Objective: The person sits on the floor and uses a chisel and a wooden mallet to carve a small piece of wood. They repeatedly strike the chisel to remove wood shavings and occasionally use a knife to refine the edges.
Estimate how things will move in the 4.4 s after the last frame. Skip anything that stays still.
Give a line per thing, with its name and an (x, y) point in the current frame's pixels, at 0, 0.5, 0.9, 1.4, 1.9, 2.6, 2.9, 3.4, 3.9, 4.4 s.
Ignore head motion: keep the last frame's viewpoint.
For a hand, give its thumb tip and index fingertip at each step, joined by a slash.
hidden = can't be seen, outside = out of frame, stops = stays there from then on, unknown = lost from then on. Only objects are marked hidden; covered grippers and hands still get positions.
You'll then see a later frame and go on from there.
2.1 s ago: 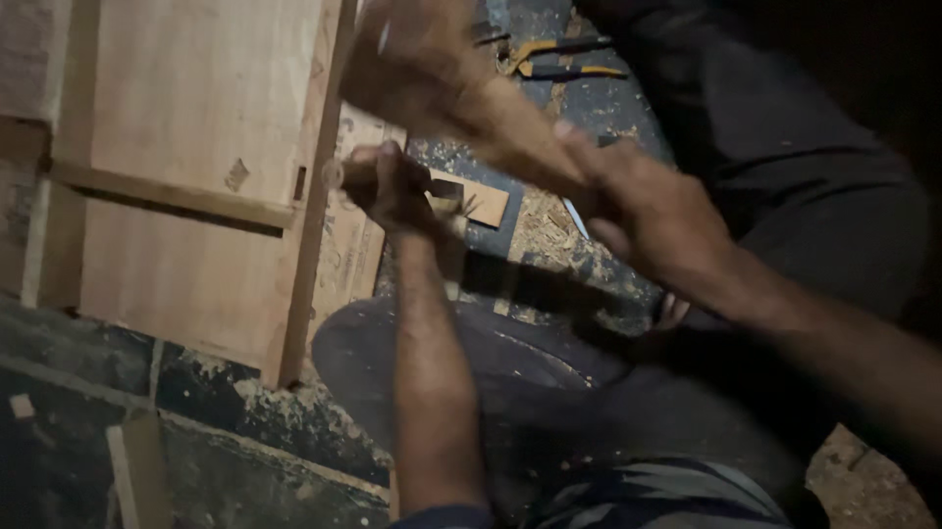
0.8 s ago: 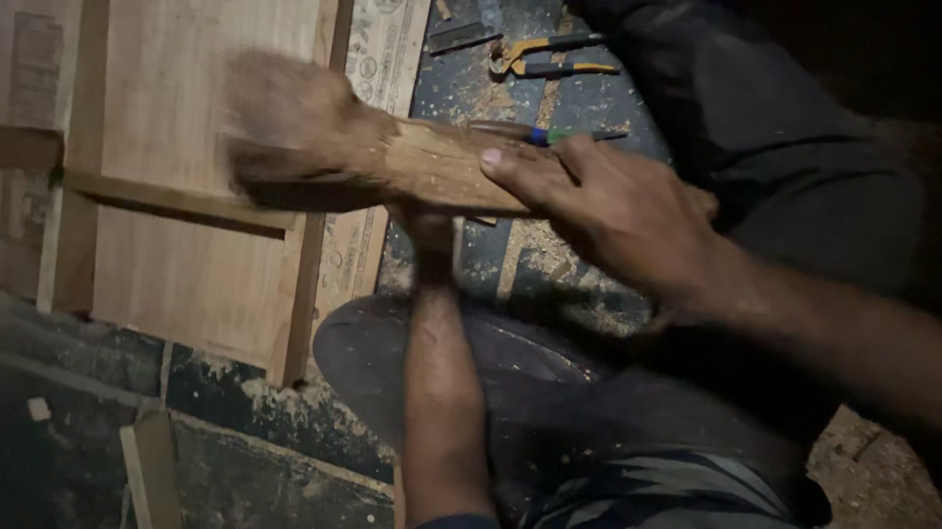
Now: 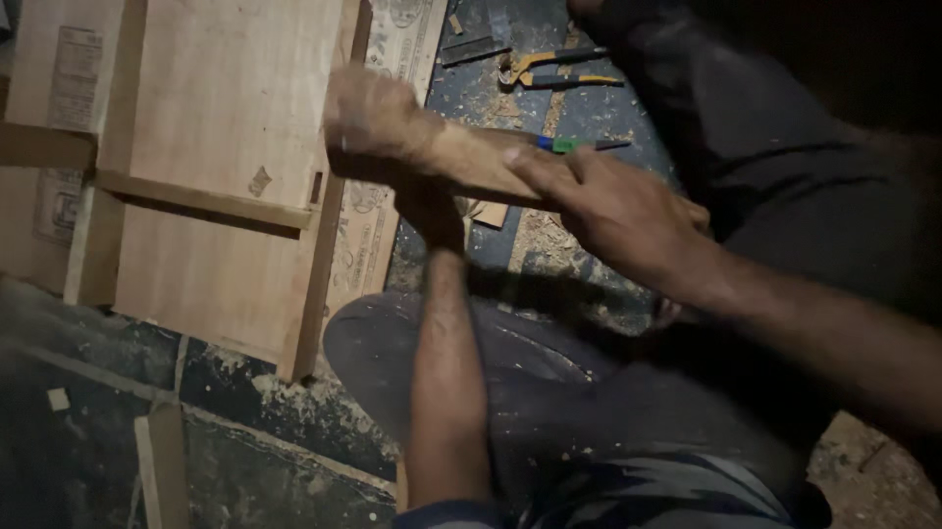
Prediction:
large wooden mallet: (471, 159) (470, 105) (425, 133) (474, 169) (503, 153) (690, 182) (690, 182) (690, 182) (690, 182) (669, 167)
wooden-handled chisel with blue collar: hidden (420, 188) (424, 188) (429, 187) (433, 187) (538, 200) (545, 173) (543, 178) (454, 204) (397, 188)
wooden slat with notched end: (465, 223) (465, 223) (465, 223) (465, 223) (465, 223) (465, 223) (439, 225) (449, 220) (450, 226) (451, 238)
left hand: (443, 172)/(441, 182) (432, 164)/(429, 172) (448, 169)/(439, 157) (445, 166)/(431, 150) (427, 154)/(422, 164) (535, 180)/(516, 180) (458, 243)/(412, 208) (452, 223)/(436, 216) (453, 173)/(469, 182) (424, 156)/(416, 175)
right hand: (567, 200)/(516, 159) (581, 217)/(566, 125) (554, 209)/(529, 150) (557, 203)/(511, 169) (586, 216)/(559, 172) (561, 250)/(562, 218) (563, 216)/(561, 199) (563, 215)/(556, 205) (513, 242)/(498, 212) (688, 220)/(690, 155)

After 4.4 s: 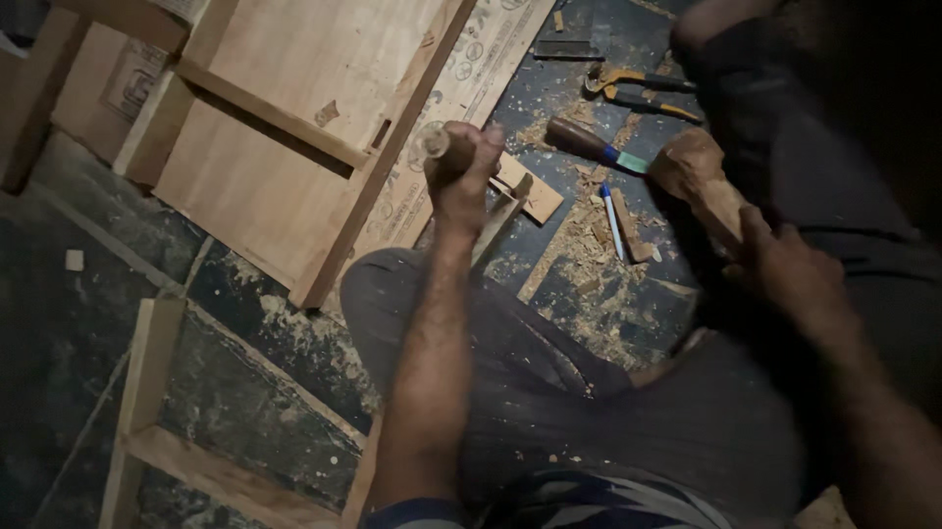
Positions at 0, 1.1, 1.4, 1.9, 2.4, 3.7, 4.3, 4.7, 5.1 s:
large wooden mallet: (726, 215) (469, 208) (528, 189) (534, 192) (686, 186) (773, 211) stops
wooden-handled chisel with blue collar: (459, 159) hidden hidden hidden (462, 149) (608, 184) stops
wooden slat with notched end: (497, 223) (497, 223) (497, 223) (497, 223) (497, 223) (509, 192) (508, 205) (500, 219) (515, 217)
small flat plywood block: (524, 187) (524, 187) (524, 187) (524, 187) (524, 187) (522, 161) (522, 181) (526, 171) (516, 182)
left hand: (497, 134)/(482, 151) (495, 164)/(492, 169) (477, 147)/(479, 157) (495, 162)/(497, 165) (500, 117)/(493, 131) (500, 217)/(484, 198) (503, 226)/(483, 197) (484, 229)/(477, 212) (502, 234)/(489, 209)
right hand: (727, 272)/(748, 209) (576, 236)/(540, 199) (610, 243)/(568, 172) (613, 240)/(579, 173) (712, 259)/(718, 182) (557, 208)/(549, 175) (584, 224)/(593, 195) (549, 222)/(565, 180) (552, 234)/(560, 198)

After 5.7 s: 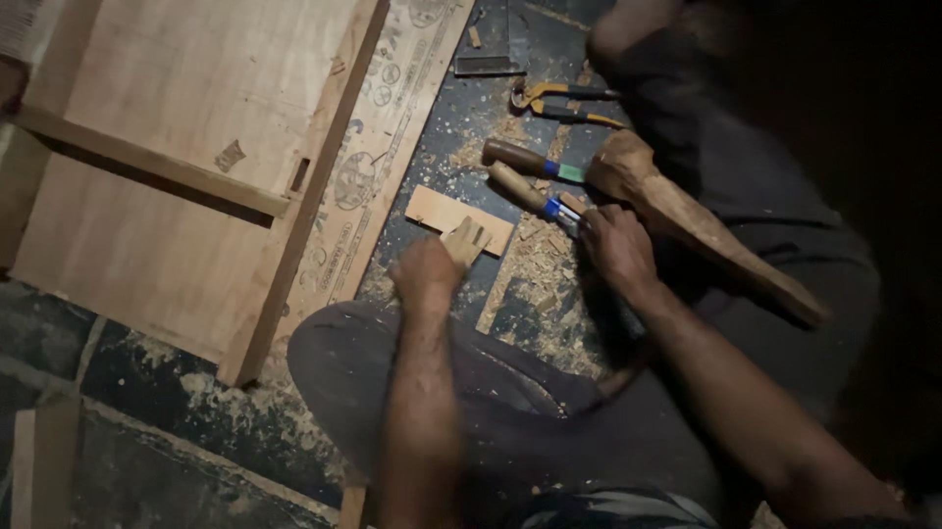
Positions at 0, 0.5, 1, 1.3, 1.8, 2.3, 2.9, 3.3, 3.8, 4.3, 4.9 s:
wooden-handled chisel with blue collar: (553, 210) (556, 209) (557, 253) (527, 280) (512, 263) (514, 268) (522, 271) (527, 276) (514, 263) (517, 266) (545, 255)
wooden slat with notched end: (461, 247) (468, 262) (463, 258) (415, 293) (458, 267) stops
blue and white pen: (577, 219) (577, 219) (577, 219) (577, 219) (577, 219) (577, 219) (574, 220) (553, 209) (496, 225) (498, 226) (558, 262)
left hand: (452, 262)/(435, 247) (451, 234)/(436, 234) (454, 223)/(441, 224) (477, 212)/(482, 222) (444, 226)/(435, 233) (466, 242)/(454, 244) (462, 247)/(452, 241) (464, 248)/(455, 245) (464, 243)/(453, 240) (462, 244)/(451, 241) (439, 229)/(430, 234)
right hand: (584, 233)/(584, 219) (555, 224)/(566, 215) (562, 249)/(552, 232) (542, 275)/(520, 261) (531, 281)/(521, 258) (528, 287)/(516, 269) (586, 251)/(582, 229) (542, 226)/(541, 219) (494, 240)/(483, 225) (494, 242)/(483, 231) (550, 262)/(546, 246)

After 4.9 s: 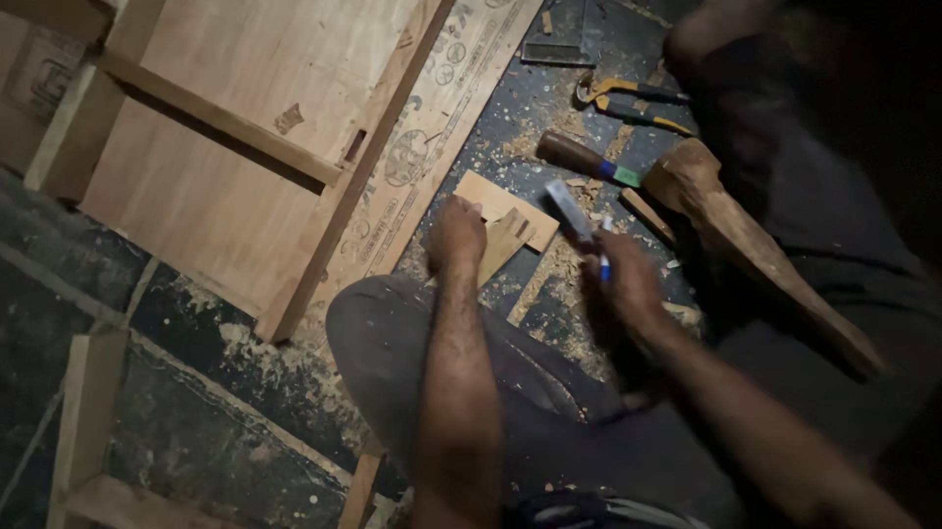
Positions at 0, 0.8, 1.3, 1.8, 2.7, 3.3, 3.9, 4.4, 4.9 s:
large wooden mallet: (740, 238) (740, 238) (740, 238) (740, 238) (740, 238) (740, 238) (740, 238) (740, 238) (739, 218)
wooden-handled chisel with blue collar: (592, 247) (599, 231) (610, 251) (610, 282) (598, 224) (597, 217) (520, 189) (478, 141) (490, 149)
wooden slat with notched end: (499, 244) (462, 271) (507, 250) (481, 284) stops
blue and white pen: (605, 256) (611, 253) (650, 237) (659, 265) stops
left hand: (483, 209)/(473, 213) (544, 262)/(519, 216) (511, 186)/(492, 165) (597, 289)/(652, 234) (502, 221)/(495, 214) (540, 259)/(543, 226) (550, 184)/(557, 192) (500, 121)/(503, 128) (527, 127)/(513, 133)
right hand: (594, 255)/(591, 238) (605, 268)/(612, 262) (631, 262)/(647, 243) (623, 239)/(604, 231) (605, 216)/(579, 222) (601, 213)/(588, 218) (737, 305)/(711, 326) (691, 275)/(697, 270) (736, 288)/(791, 232)

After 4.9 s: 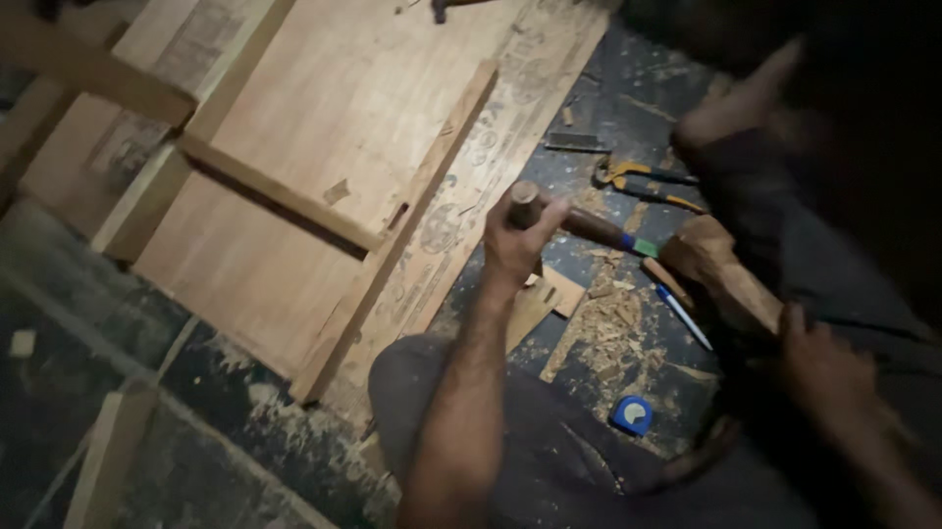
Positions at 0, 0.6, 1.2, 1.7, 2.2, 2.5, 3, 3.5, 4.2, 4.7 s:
large wooden mallet: (748, 294) (749, 301) (898, 233) (890, 242) (680, 293) (705, 300) (707, 329) stops
wooden-handled chisel with blue collar: (527, 223) (559, 239) (552, 256) (549, 261) (539, 249) (536, 237) (489, 298) (490, 312) (472, 246) (557, 268)
wooden slat with notched end: (527, 312) (527, 312) (527, 312) (527, 312) (527, 312) (527, 312) (529, 325) (532, 312) (517, 320) (495, 330)
small flat plywood block: (548, 287) (548, 287) (548, 287) (548, 287) (548, 287) (548, 287) (528, 278) (550, 269) (527, 270) (527, 270)
left hand: (560, 206)/(547, 211) (589, 243)/(576, 242) (583, 254)/(569, 255) (577, 256)/(567, 256) (570, 244)/(561, 248) (571, 234)/(563, 234) (553, 302)/(528, 284) (536, 330)/(516, 296) (503, 215)/(489, 211) (559, 244)/(566, 246)
right hand: (754, 361)/(798, 308) (749, 349)/(782, 332) (695, 316)/(696, 254) (688, 318)/(705, 231) (700, 352)/(711, 294) (714, 341)/(728, 296) (555, 318)/(566, 275) (565, 314)/(569, 277) (574, 316)/(556, 284) (574, 314)/(569, 303)

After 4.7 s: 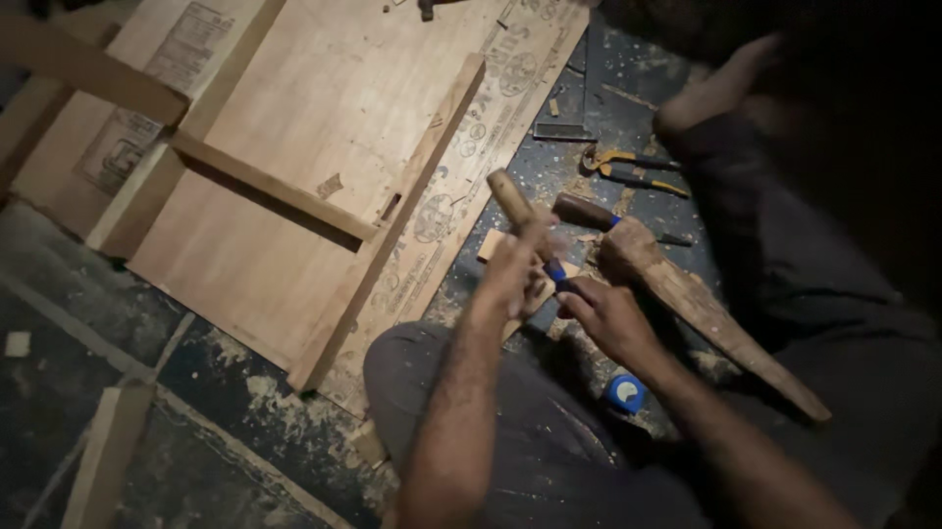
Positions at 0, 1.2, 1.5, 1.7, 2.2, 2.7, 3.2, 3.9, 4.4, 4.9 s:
large wooden mallet: (692, 306) (692, 306) (692, 306) (692, 306) (692, 306) (676, 297) (667, 303) (689, 322) (689, 322) (675, 296)
wooden-handled chisel with blue collar: (545, 253) (544, 274) (550, 277) (535, 266) (526, 255) (504, 238) (516, 256) (484, 293) (487, 291) (533, 254)
wooden slat with notched end: (527, 304) (527, 304) (527, 304) (527, 304) (527, 304) (527, 304) (527, 304) (506, 309) (520, 310) (496, 323)
small flat plywood block: (523, 260) (523, 260) (523, 260) (523, 260) (523, 260) (523, 260) (523, 260) (534, 259) (555, 265) (561, 277)
left hand: (545, 228)/(554, 231) (565, 258)/(568, 249) (577, 243)/(566, 249) (559, 228)/(550, 242) (543, 226)/(541, 231) (531, 222)/(520, 236) (545, 236)/(537, 251) (545, 313)/(524, 284) (547, 287)/(531, 274) (564, 243)/(553, 241)
right hand: (562, 298)/(558, 287) (571, 338)/(563, 348) (555, 342)/(549, 351) (552, 330)/(553, 327) (554, 303)/(566, 300) (682, 342)/(709, 295) (671, 352)/(696, 287) (560, 311)/(570, 266) (563, 312)/(572, 279) (691, 351)/(708, 290)

